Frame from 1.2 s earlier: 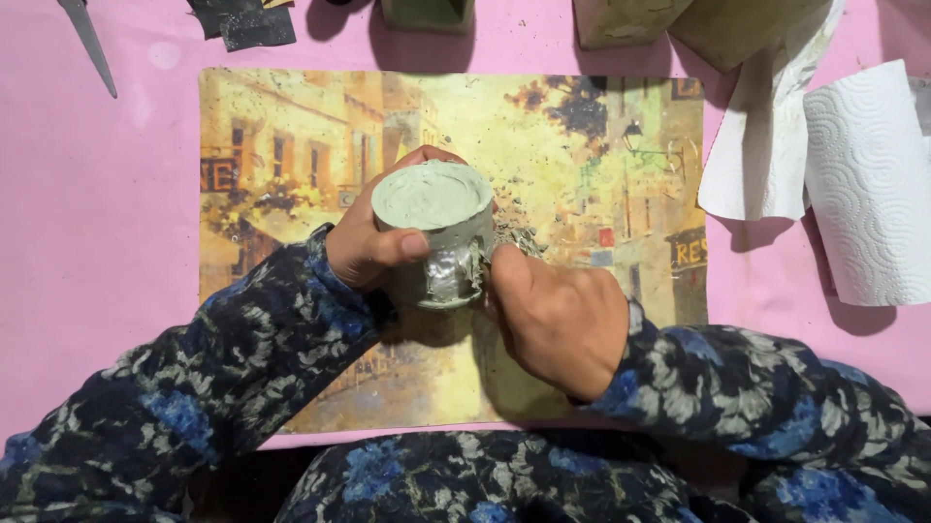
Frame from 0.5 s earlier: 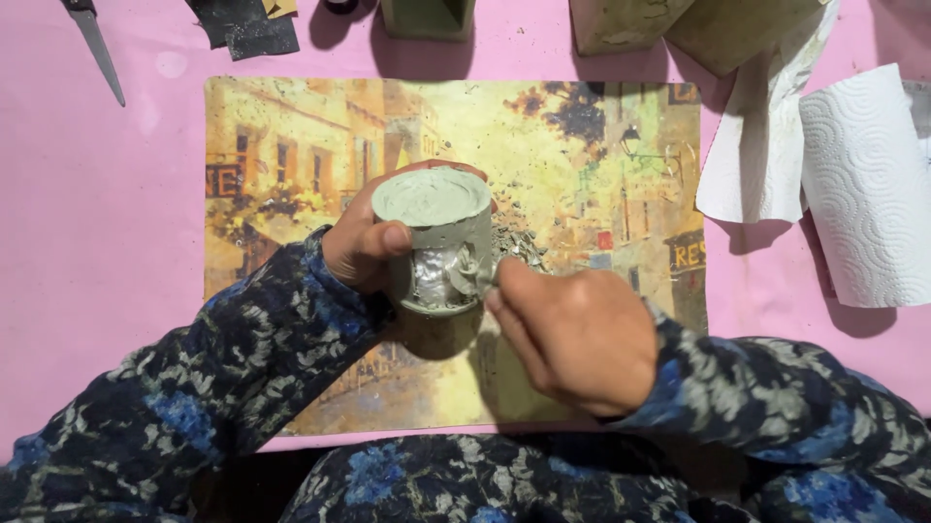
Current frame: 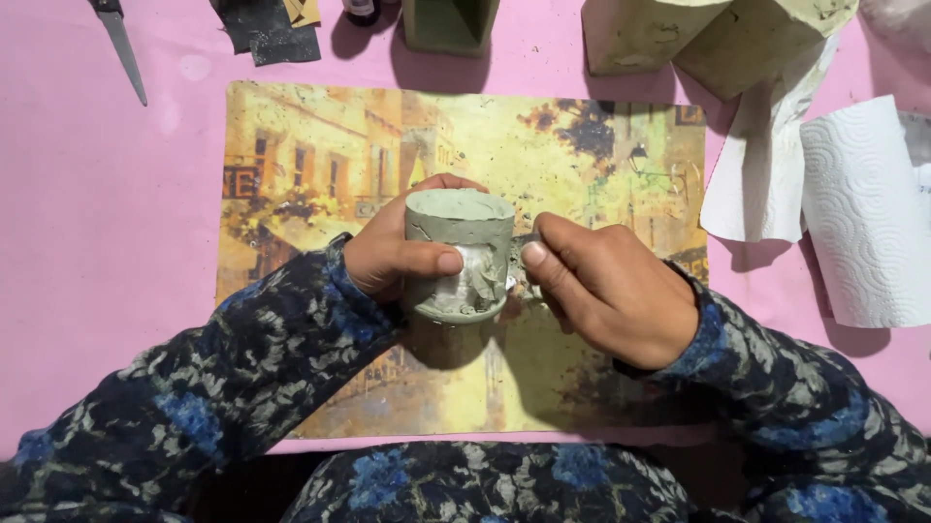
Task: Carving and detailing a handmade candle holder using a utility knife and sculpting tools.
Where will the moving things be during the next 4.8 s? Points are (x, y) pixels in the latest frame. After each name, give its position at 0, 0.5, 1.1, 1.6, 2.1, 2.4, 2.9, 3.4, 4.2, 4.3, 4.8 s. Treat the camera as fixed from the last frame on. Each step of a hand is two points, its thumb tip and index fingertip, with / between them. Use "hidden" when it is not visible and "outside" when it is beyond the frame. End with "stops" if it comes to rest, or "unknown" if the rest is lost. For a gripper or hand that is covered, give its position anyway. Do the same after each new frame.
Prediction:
gray-green cylindrical clay candle holder: (457, 256) (463, 232) (463, 219) (472, 225) (477, 230) stops
slim metal carving knife: (527, 241) (516, 239) (533, 231) (528, 229) (524, 244) (510, 267) (525, 247) (523, 252) (530, 235) stops
left hand: (453, 256)/(484, 196) (476, 259)/(454, 154) (486, 289)/(447, 133) (487, 298)/(458, 147) (494, 303)/(464, 155) (495, 299)/(463, 159) (496, 301)/(468, 158) (496, 300)/(467, 161) stops
right hand: (528, 249)/(550, 274) (514, 250)/(540, 275) (537, 241)/(559, 254) (528, 242)/(555, 254) (522, 256)/(549, 274) (503, 279)/(529, 296) (522, 261)/(551, 279) (522, 268)/(545, 286) (529, 249)/(556, 266) stops

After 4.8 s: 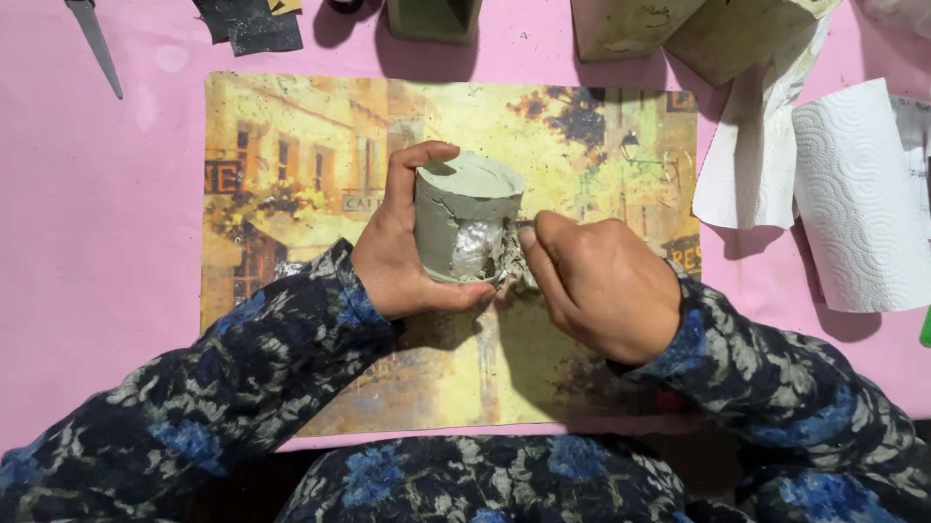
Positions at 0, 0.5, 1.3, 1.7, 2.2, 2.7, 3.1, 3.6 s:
slim metal carving knife: (522, 224) (512, 242) (510, 236) (507, 232) (516, 240) (504, 233) (511, 240) (510, 242)
right hand: (522, 242)/(549, 258) (509, 259)/(533, 278) (505, 250)/(537, 269) (502, 246)/(532, 279) (512, 253)/(545, 273) (499, 245)/(525, 277) (505, 252)/(535, 284) (504, 253)/(541, 288)

